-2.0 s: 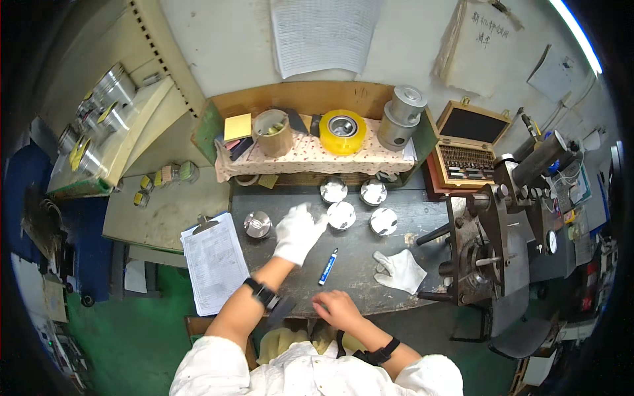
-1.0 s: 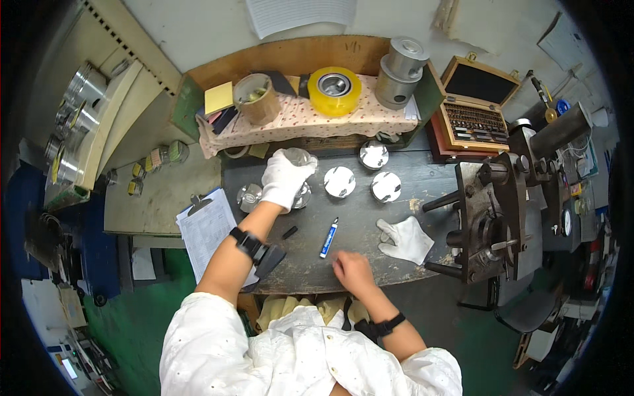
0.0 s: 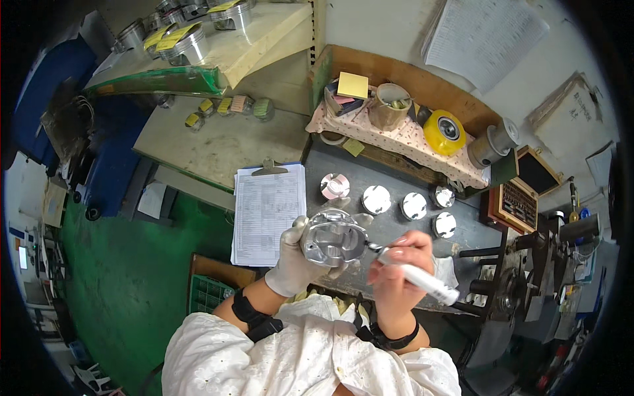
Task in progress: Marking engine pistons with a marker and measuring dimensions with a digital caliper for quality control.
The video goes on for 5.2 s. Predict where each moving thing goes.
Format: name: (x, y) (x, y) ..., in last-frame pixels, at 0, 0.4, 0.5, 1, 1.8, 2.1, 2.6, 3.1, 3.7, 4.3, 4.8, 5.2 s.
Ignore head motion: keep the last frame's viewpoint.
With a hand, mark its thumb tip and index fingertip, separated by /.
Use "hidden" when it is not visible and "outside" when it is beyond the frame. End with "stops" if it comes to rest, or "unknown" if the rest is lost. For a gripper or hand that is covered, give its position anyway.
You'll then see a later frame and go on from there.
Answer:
silver engine piston: (333, 239) (336, 237) (336, 235) (338, 235) (342, 237) (341, 238) (342, 243) (344, 247) (338, 245) (303, 249) (219, 304) (198, 327)
blue and white marker: (414, 274) (389, 289) (387, 289) (386, 289) (398, 292) (407, 286) (406, 292) (392, 304) (391, 304) (391, 295) (249, 307) (206, 302)
left hand: (299, 212)/(347, 204) (303, 212)/(341, 205) (303, 213)/(341, 206) (302, 209)/(344, 203) (303, 209)/(346, 204) (300, 211)/(342, 202) (299, 215)/(345, 204) (299, 222)/(350, 202) (296, 223)/(341, 207) (264, 229)/(309, 210) (201, 302)/(216, 282) (195, 323)/(199, 316)
right hand: (379, 266)/(392, 250) (353, 265)/(381, 275) (354, 263)/(380, 276) (353, 258)/(376, 277) (366, 263)/(387, 279) (380, 263)/(399, 274) (369, 267)/(407, 278) (359, 273)/(382, 290) (359, 271)/(380, 290) (372, 282)/(380, 284) (244, 300)/(256, 283) (201, 296)/(203, 291)

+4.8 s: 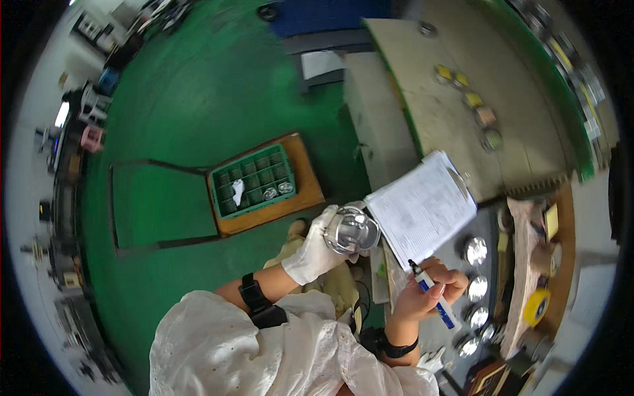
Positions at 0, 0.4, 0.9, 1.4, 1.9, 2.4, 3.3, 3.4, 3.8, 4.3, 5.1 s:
silver engine piston: (352, 231) (265, 200) (246, 200) (257, 201) (260, 206) (254, 200) stops
blue and white marker: (435, 296) (338, 212) (309, 238) (310, 259) (308, 257) (300, 246) (405, 300) (409, 305) (424, 334) (437, 330) (467, 328)
black marker cap: (441, 290) (441, 290) (441, 290) (441, 290) (441, 290) (441, 290) (441, 290) (441, 290) (432, 290) (442, 324) hidden
left hand: (330, 205)/(361, 207) (260, 190)/(267, 186) (251, 199)/(242, 201) (264, 204)/(251, 197) (264, 210)/(255, 198) (244, 220)/(233, 210) (355, 195)/(357, 184) (373, 211)/(374, 201) (431, 290)/(435, 280) (436, 326)/(445, 320) (481, 328)/(479, 317)
right hand: (437, 286)/(441, 276) (308, 185)/(313, 183) (292, 234)/(298, 225) (299, 252)/(303, 245) (297, 247)/(301, 245) (296, 239)/(299, 231) (407, 302)/(415, 301) (414, 308)/(420, 308) (442, 336)/(439, 333) (456, 333)/(446, 338) (489, 335)/(480, 334)

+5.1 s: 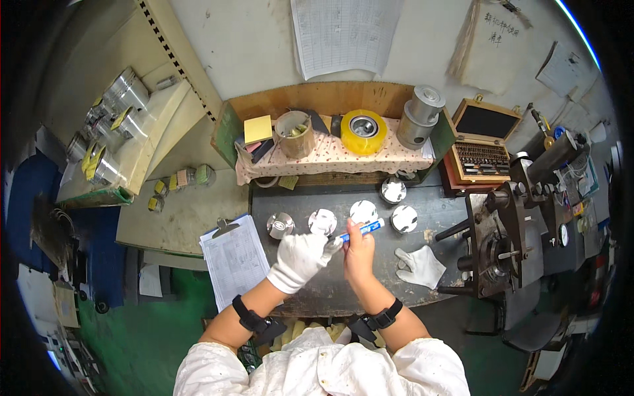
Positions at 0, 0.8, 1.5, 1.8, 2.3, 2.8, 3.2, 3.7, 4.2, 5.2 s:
silver engine piston: (393, 190) (395, 192) (394, 192) (338, 237) (232, 368) (241, 391) (245, 371) (252, 371) (261, 378) (253, 380)
blue and white marker: (359, 233) (286, 141) (288, 128) stops
left hand: (334, 240)/(319, 245) (297, 152)/(278, 149) (328, 249)/(318, 253) (317, 294)/(311, 299) (281, 376)/(285, 376) outside (293, 387)/(299, 386) (292, 384)/(292, 383) (293, 384)/(292, 383) outside
right hand: (354, 222)/(351, 233) (386, 212)/(400, 196) (396, 205)/(398, 177) (349, 253)/(338, 217) (248, 367)/(218, 359) (250, 392)/(234, 385) (255, 374)/(243, 367) (259, 373)/(249, 365) (265, 378)/(256, 370) (257, 360)/(254, 354)

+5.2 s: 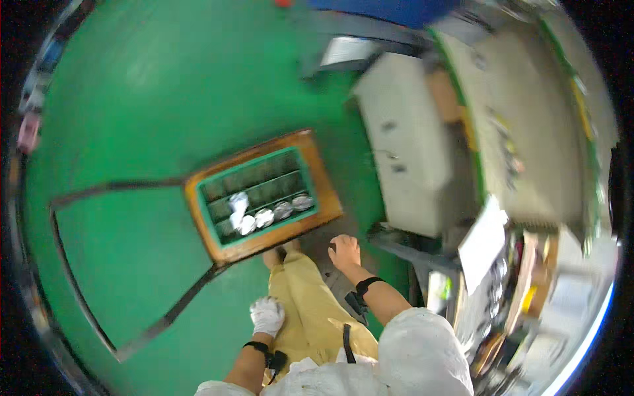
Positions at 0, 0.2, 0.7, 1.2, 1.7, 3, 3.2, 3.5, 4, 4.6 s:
silver engine piston: (501, 269) (501, 269) (501, 269) (503, 268) (501, 269) (298, 185) stops
silver engine piston: (497, 293) (497, 293) (497, 293) (491, 285) (491, 286) (355, 234) (355, 230) (343, 211) (284, 193) (278, 195)
left hand: (279, 307)/(274, 302) (263, 303)/(254, 301) (396, 259)/(391, 252) (494, 277)/(502, 258) (497, 273)/(503, 254) (303, 188)/(290, 179) (303, 188)/(293, 180) (304, 191)/(292, 181) (327, 251)/(321, 247) (347, 284)/(345, 276)
right hand: (328, 251)/(332, 243) (362, 260)/(364, 267) (469, 291)/(464, 295) (479, 286)/(492, 280) (482, 290)/(493, 282) (356, 248)/(360, 224) (356, 244)/(361, 221) (344, 226)/(349, 202) (285, 203)/(288, 183) (279, 202)/(279, 187)

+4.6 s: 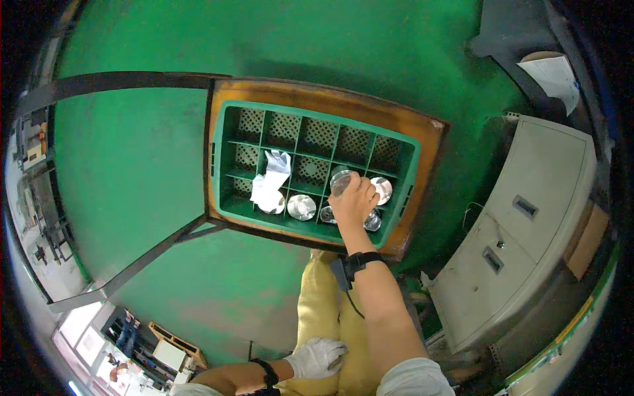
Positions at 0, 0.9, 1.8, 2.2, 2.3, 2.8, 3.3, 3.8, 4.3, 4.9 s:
silver engine piston: hidden hidden outside outside outside outside outside outside (315, 270) (309, 182)
silver engine piston: outside outside outside outside outside outside outside outside (212, 325) (241, 252)
left hand: (339, 363)/(344, 351) (319, 346)/(327, 336) outside outside outside outside outside outside (223, 339)/(202, 302) (253, 266)/(230, 239)
right hand: (338, 193)/(353, 174) (359, 305)/(368, 296) outside outside outside outside outside outside (304, 278)/(348, 245) (311, 189)/(326, 165)

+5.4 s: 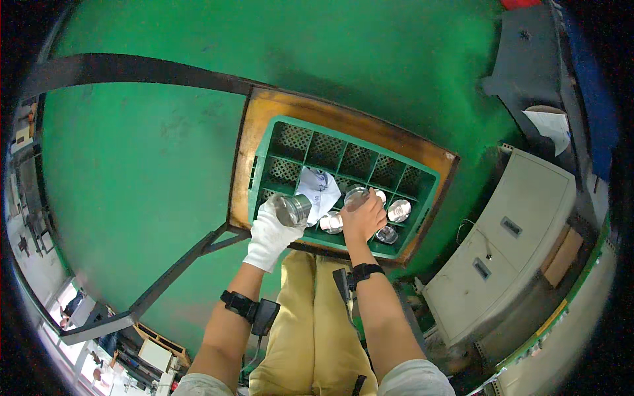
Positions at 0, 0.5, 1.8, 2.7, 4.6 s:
silver engine piston: (357, 198) (345, 190) (340, 190) (343, 189) hidden
silver engine piston: (292, 210) (292, 216) (314, 186) (310, 182) hidden
left hand: (306, 222)/(281, 197) (304, 229)/(278, 202) (324, 193)/(303, 177) (319, 209)/(298, 184) (482, 372)/(476, 358)
right hand: (349, 206)/(372, 188) (339, 193)/(357, 177) (335, 194)/(348, 175) (337, 232)/(353, 216) outside

